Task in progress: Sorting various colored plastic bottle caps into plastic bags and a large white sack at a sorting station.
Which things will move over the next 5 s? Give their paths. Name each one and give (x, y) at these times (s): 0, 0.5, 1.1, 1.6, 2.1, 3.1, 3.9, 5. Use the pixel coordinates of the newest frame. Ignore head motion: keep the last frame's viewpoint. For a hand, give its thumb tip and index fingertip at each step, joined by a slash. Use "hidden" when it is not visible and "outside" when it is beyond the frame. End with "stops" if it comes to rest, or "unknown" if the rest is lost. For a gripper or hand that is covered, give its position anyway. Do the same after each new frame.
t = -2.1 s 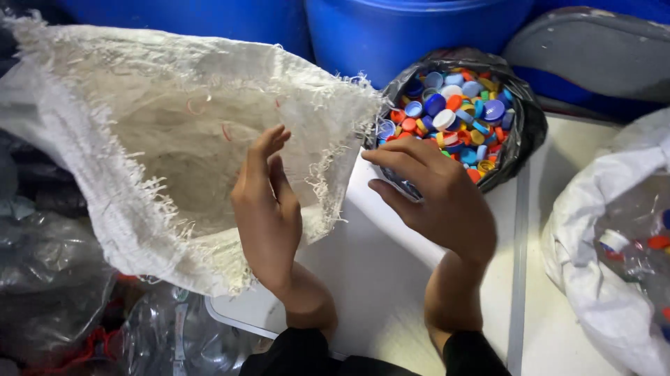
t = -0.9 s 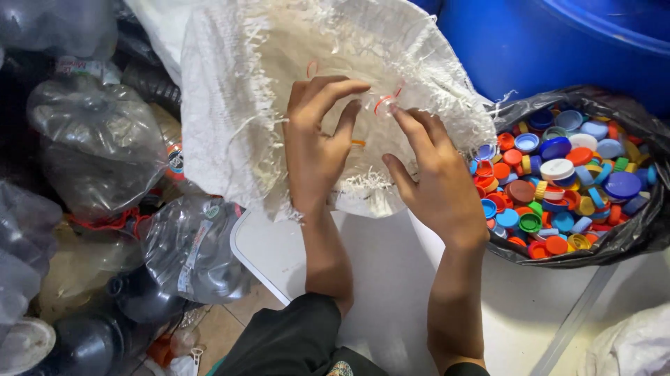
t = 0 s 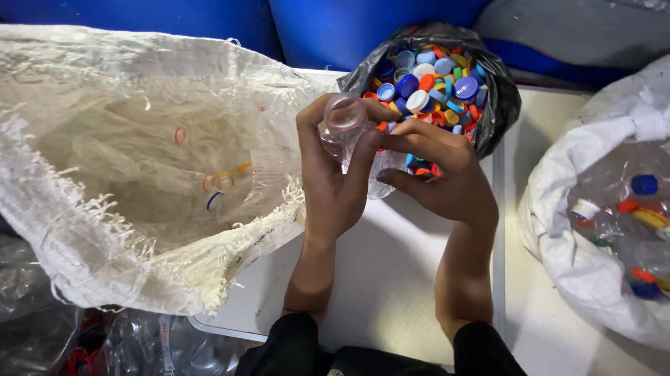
clear crumpled plastic bottle: (358, 148) (425, 129) (418, 105) (410, 106) (406, 118) (421, 125) (410, 118) (413, 129)
red-orange bottle cap: hidden hidden hidden hidden hidden (461, 114) (461, 126) (460, 136)
left hand: (372, 132)/(343, 106) (444, 116)/(436, 92) (433, 103)/(420, 78) (431, 107)/(419, 82) (430, 113)/(419, 89) (441, 131)/(453, 91) (433, 155)/(455, 106) (448, 163)/(462, 117)
right hand: (378, 181)/(380, 139) (491, 142)/(471, 118) (434, 137)/(432, 126) (433, 144)/(428, 127) (447, 126)/(457, 114) (450, 130)/(468, 113) (453, 137)/(462, 113) (475, 109)/(473, 137)

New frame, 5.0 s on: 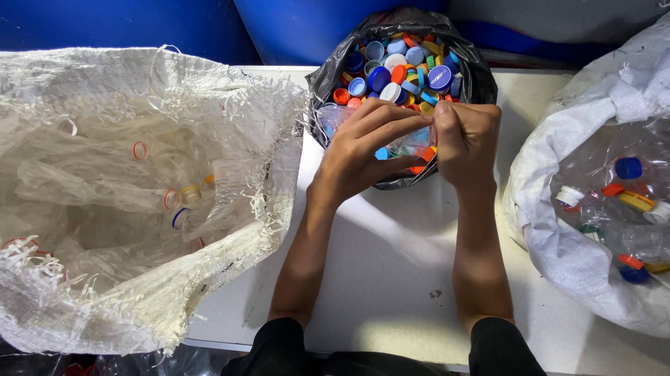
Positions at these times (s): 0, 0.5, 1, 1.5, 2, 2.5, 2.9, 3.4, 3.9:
clear crumpled plastic bottle: (382, 131) (399, 141) (401, 140) (441, 132) outside outside outside hidden hidden
red-orange bottle cap: (433, 134) (465, 122) (482, 123) (499, 123) outside outside outside hidden hidden
left hand: (421, 164)/(428, 116) (415, 164)/(409, 100) (396, 155)/(390, 122) (436, 146)/(444, 116) outside (652, 244)/outside (636, 235)/outside (572, 201)/(605, 162) (95, 222)/(72, 225)
right hand: (444, 105)/(448, 133) (449, 114)/(459, 134) (454, 109)/(461, 141) (481, 115)/(485, 120) outside outside outside (600, 156)/(618, 154) (157, 224)/(140, 213)

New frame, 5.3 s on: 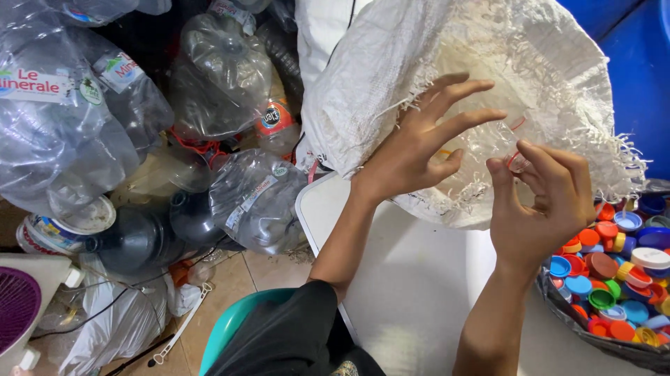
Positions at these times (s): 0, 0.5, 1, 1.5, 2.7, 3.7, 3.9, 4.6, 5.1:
clear plastic bottle with red neck ring: (476, 148) (549, 191) outside (666, 301) (645, 305) (622, 302) (633, 310) (630, 302) (624, 332)
red-orange bottle cap: hidden hidden hidden hidden outside (667, 335) outside outside outside
left hand: (461, 152)/(499, 112) (515, 187)/(550, 165) (650, 361)/outside (630, 311)/outside (654, 345)/outside (632, 346)/(663, 311) (640, 357)/outside (624, 325)/outside (613, 366)/outside
right hand: (489, 155)/(521, 142) (574, 231)/(633, 216) outside outside outside (652, 343)/outside (647, 349)/outside outside/(667, 331) (669, 352)/outside

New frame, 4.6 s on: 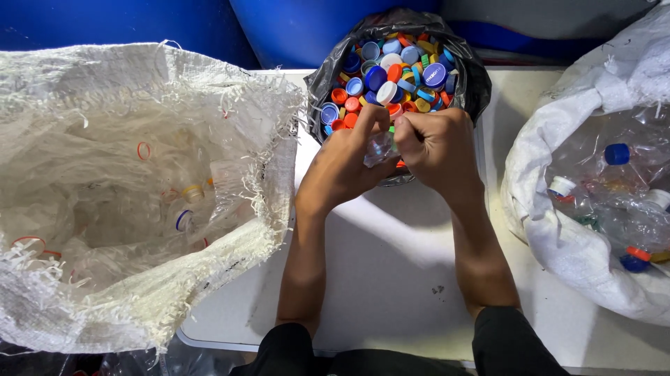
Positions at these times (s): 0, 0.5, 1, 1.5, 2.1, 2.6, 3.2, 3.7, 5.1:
clear plastic bottle with red neck ring: (379, 148) (387, 180) (384, 157) (423, 141) (436, 146) (434, 147) (531, 157) outside outside
red-orange bottle cap: (410, 160) (411, 161) hidden hidden (504, 142) (505, 148) (617, 183) outside hidden
left hand: (397, 162)/(385, 116) (409, 202)/(407, 155) (408, 173)/(391, 124) (411, 174)/(400, 134) (416, 172)/(402, 138) (417, 163)/(400, 136) (495, 163)/(498, 121) outside outside
right hand: (396, 121)/(410, 139) (404, 170)/(430, 168) (405, 125)/(424, 144) (479, 110)/(499, 138) (442, 141)/(471, 110) (437, 150)/(458, 113) (543, 173)/(577, 134) outside outside

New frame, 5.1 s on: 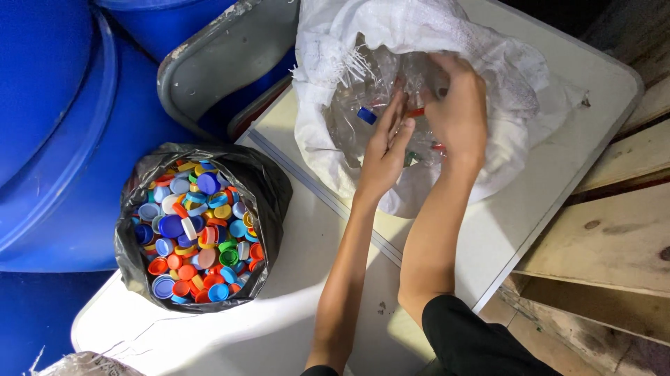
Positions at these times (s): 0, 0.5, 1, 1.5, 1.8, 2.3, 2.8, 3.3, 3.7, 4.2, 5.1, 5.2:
left hand: (411, 123)/(399, 92) (311, 162)/(270, 116) outside outside outside outside outside outside outside outside outside outside
right hand: (423, 93)/(431, 54) (311, 128)/(301, 94) (150, 308)/(111, 299) outside outside outside outside outside outside outside outside outside

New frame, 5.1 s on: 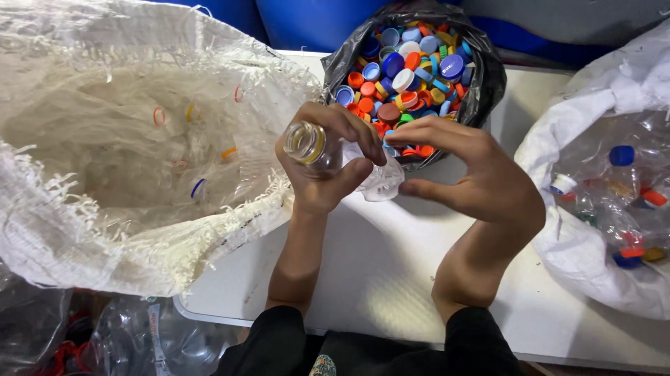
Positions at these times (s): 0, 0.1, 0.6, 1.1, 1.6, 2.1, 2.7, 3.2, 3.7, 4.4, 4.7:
clear plastic bottle with yellow neck ring: (345, 162) (360, 148) (389, 113) (366, 97) (358, 82) (363, 87) (368, 92) (395, 109) (402, 115) (407, 113) (408, 114)
yellow bottle cap: hidden hidden hidden hidden hidden hidden (389, 97) (425, 88) (434, 106) (443, 104) (452, 105)
left hand: (369, 160)/(346, 131) (388, 138)/(366, 115) (414, 110)/(392, 79) (387, 103)/(364, 62) (378, 85)/(356, 54) (383, 91)/(365, 59) (380, 97)/(371, 60) (413, 121)/(410, 76) (417, 127)/(420, 90) (416, 128)/(428, 88) (424, 133)/(431, 90)
right hand: (395, 204)/(387, 149) (417, 170)/(419, 130) (433, 123)/(433, 99) (412, 113)/(407, 94) (383, 137)/(376, 124) (366, 130)/(376, 113) (386, 108)/(389, 87) (425, 103)/(427, 77) (432, 89)/(441, 97) (448, 83)/(455, 102) (437, 128)/(452, 93)

